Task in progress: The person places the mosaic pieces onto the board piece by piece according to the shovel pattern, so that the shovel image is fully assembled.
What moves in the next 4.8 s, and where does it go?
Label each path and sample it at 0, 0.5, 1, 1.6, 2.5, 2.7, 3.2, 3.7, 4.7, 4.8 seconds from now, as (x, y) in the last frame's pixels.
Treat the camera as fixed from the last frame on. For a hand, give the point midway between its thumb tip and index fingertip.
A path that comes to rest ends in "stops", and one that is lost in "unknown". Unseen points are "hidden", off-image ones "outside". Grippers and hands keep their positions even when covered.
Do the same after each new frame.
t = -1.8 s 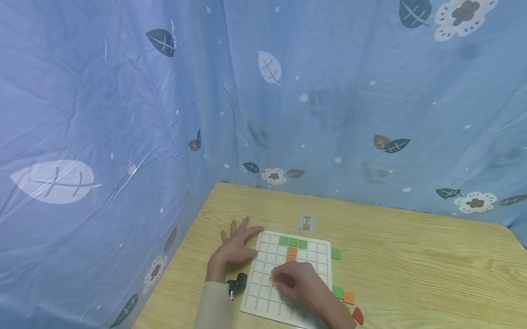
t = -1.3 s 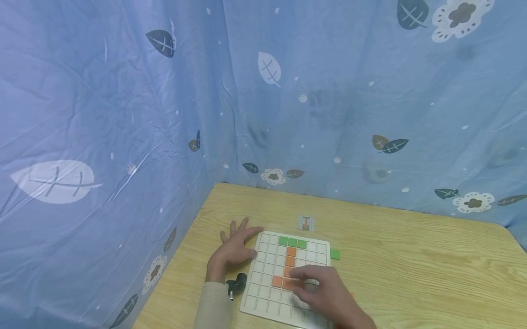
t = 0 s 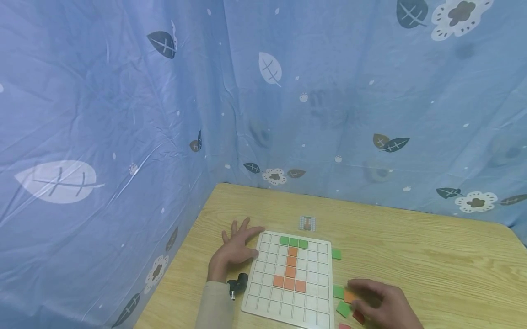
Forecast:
orange square tile: (349, 297) (350, 297) (350, 297) (349, 295) (335, 288) (323, 290) (298, 293) (289, 297) stops
right hand: (350, 297) (350, 300) (350, 301) (350, 300) (336, 291) (325, 292) (300, 295) (290, 299) stops

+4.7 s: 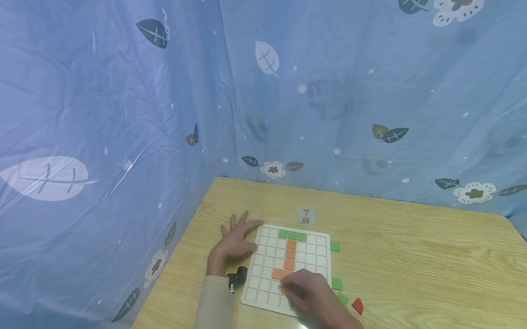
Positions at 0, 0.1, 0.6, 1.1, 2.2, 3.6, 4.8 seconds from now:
green square tile: (335, 246) (335, 246) (335, 246) (335, 246) (336, 246) (340, 244) (310, 285)
right hand: (285, 291) (286, 290) (313, 258) (345, 237) (340, 245) (345, 244) (313, 288)

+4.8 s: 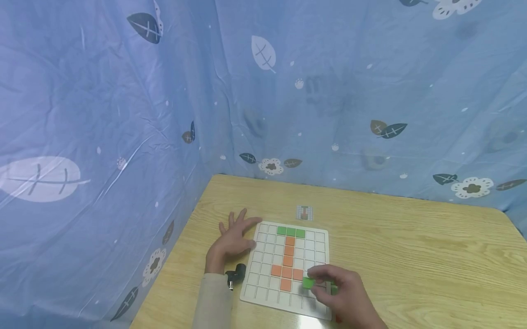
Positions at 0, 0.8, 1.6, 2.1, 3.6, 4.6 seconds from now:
green square tile: (309, 282) (297, 286) stops
right hand: (312, 285) (300, 290) (329, 286) (353, 285) (358, 290) (360, 298)

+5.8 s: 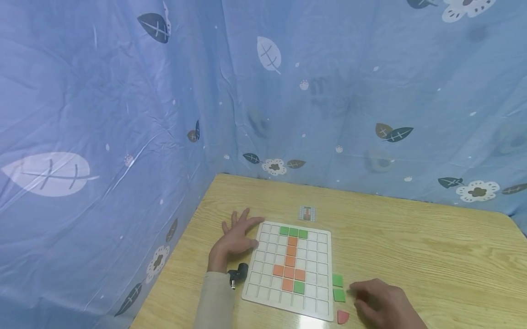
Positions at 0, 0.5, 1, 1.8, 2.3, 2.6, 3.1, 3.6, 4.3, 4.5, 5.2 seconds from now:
right hand: (355, 299) (330, 296) (302, 305) (295, 304) (297, 302) (324, 286) (353, 277) (344, 278) (341, 278) (341, 280) (345, 277)

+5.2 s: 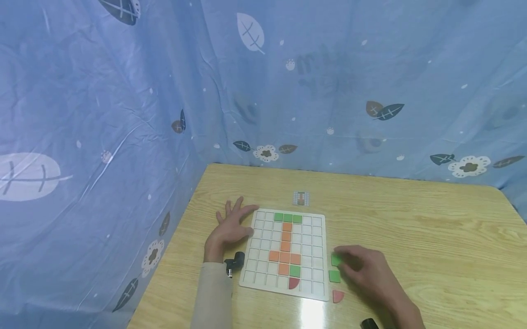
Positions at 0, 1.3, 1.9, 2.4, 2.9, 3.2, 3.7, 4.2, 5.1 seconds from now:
green square tile: (336, 260) (327, 257) (286, 261) (273, 267) stops
right hand: (340, 261) (332, 260) (287, 264) (274, 270) (272, 270) (276, 270) (313, 268) (338, 273) (337, 278)

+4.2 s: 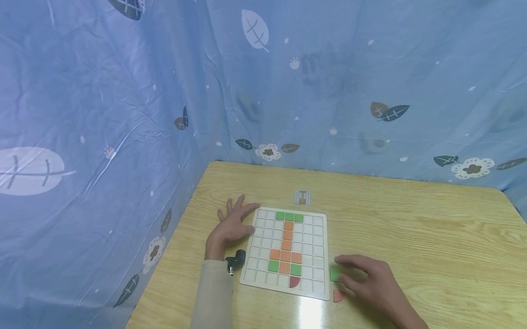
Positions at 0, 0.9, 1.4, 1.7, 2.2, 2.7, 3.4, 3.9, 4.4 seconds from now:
green square tile: (334, 273) (335, 274) (335, 272) (330, 269) (314, 267) (300, 271) (286, 279) stops
right hand: (340, 273) (338, 278) (339, 276) (335, 273) (318, 271) (304, 276) (288, 285) stops

